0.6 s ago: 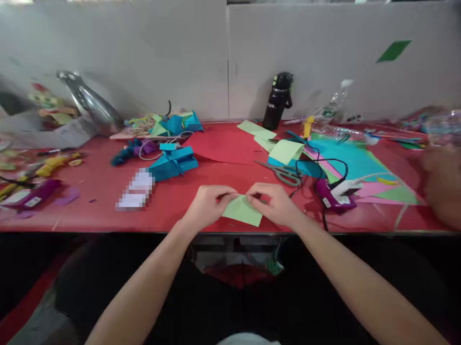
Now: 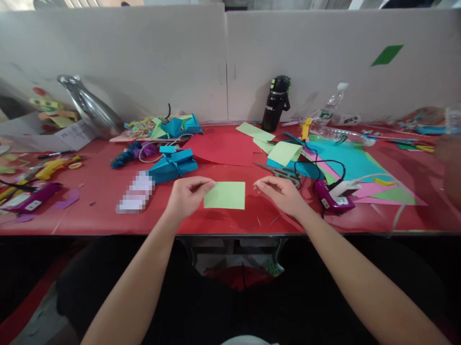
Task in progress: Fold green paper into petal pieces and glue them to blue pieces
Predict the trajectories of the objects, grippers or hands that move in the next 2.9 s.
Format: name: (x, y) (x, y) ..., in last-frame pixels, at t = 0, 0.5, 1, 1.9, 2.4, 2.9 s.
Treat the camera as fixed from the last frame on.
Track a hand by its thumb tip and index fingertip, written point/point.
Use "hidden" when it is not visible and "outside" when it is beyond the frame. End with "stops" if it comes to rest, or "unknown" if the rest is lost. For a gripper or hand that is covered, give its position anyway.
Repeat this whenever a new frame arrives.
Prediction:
light green folded paper sheet: (225, 196) (233, 212) (242, 199) (237, 188) (236, 194) (233, 196)
left hand: (212, 183)/(214, 185) (235, 199)/(236, 202) (219, 195)/(219, 197) (232, 193)/(231, 193) (239, 210)/(232, 178) (226, 187)/(228, 191)
right hand: (258, 186)/(255, 189) (245, 199)/(245, 209) (259, 189)/(260, 198) (249, 191)/(251, 197) (250, 191)/(246, 190) (248, 195)/(243, 184)

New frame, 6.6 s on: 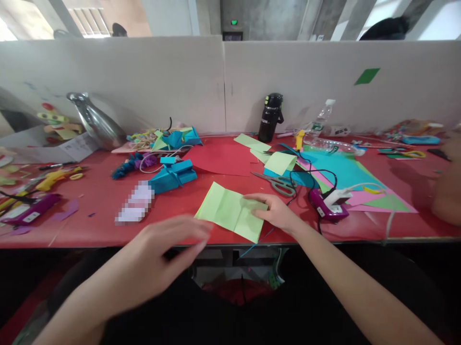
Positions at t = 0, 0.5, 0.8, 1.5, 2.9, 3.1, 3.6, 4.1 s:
light green folded paper sheet: (230, 211) (243, 221) (249, 223) (244, 230) (259, 242) (259, 248) (246, 212) (223, 189)
right hand: (253, 211)/(244, 197) (253, 203)/(250, 188) (251, 200)/(248, 198) (253, 199)/(252, 188) (249, 199)/(245, 198) (249, 196)/(248, 195) (265, 185)/(261, 183) (248, 203)/(256, 216)

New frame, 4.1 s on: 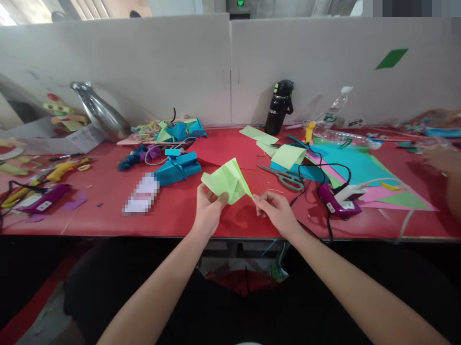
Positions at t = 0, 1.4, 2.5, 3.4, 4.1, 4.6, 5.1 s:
light green folded paper sheet: (228, 182) (251, 183) (251, 182) (241, 188) (230, 195) (235, 212) (227, 216)
left hand: (229, 192)/(213, 182) (237, 207)/(238, 211) (236, 209)/(247, 199) (239, 216)/(248, 208) (236, 213)/(240, 205) (226, 205)/(233, 190) (223, 211)/(239, 198)
right hand: (253, 197)/(261, 210) (251, 203)/(251, 206) (251, 193)/(256, 197) (252, 199)/(253, 191) (259, 210)/(248, 201) (259, 197)/(249, 197) (253, 204)/(245, 207)

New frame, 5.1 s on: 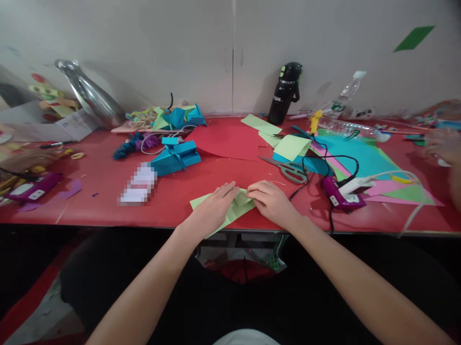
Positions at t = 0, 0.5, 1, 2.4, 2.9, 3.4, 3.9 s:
left hand: (222, 202)/(239, 190) (220, 206)/(242, 197) (221, 205)/(243, 198) (241, 202)/(251, 197) (239, 202)/(251, 198) unknown
right hand: (254, 196)/(245, 199) (265, 202)/(253, 199) (275, 197)/(262, 198) (263, 193)/(259, 188) stops

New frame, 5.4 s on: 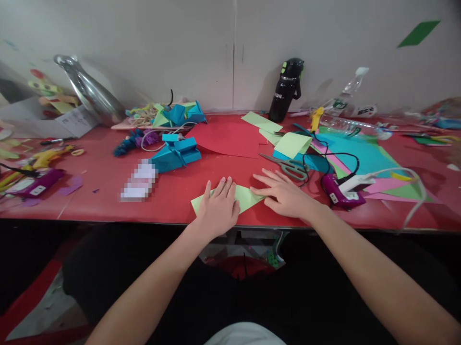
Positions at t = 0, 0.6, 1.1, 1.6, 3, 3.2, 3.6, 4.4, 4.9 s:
light green folded paper sheet: (229, 201) (231, 201) (228, 211) (242, 214) (243, 191) stops
left hand: (236, 200)/(237, 183) (237, 200)/(237, 183) (236, 196)/(236, 183) (232, 189)/(234, 189) (219, 191)/(230, 176) (222, 196)/(232, 189) (226, 200)/(233, 190) (228, 210)/(227, 194) (224, 209)/(218, 185)
right hand: (266, 198)/(249, 191) (284, 196)/(270, 196) (256, 191)/(264, 193) (256, 185)/(254, 173) (254, 216)/(239, 216) (264, 206)/(251, 207) (268, 207)/(259, 210) (239, 205)/(227, 194) (235, 208)/(227, 195)

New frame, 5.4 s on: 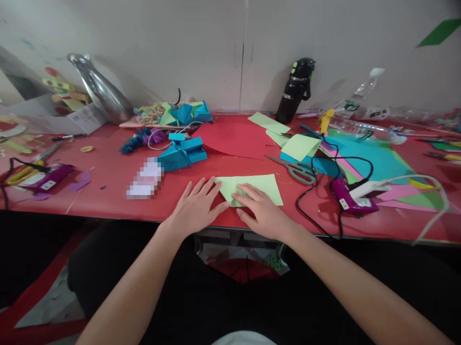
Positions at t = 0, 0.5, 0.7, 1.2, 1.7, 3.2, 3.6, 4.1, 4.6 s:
light green folded paper sheet: (249, 190) (257, 178) (259, 179) (256, 181) stops
left hand: (227, 204)/(223, 183) (241, 210)/(242, 195) (246, 215)/(250, 199) (239, 205)/(247, 207) (243, 209)/(252, 201) (241, 210)/(249, 208) (242, 211)/(251, 206) (243, 213)/(251, 208) (245, 214)/(251, 205)
right hand: (240, 210)/(232, 196) (258, 194)/(251, 191) (253, 197)/(254, 189) (257, 197)/(259, 197) (256, 197)/(257, 197) (255, 194)/(255, 195) stops

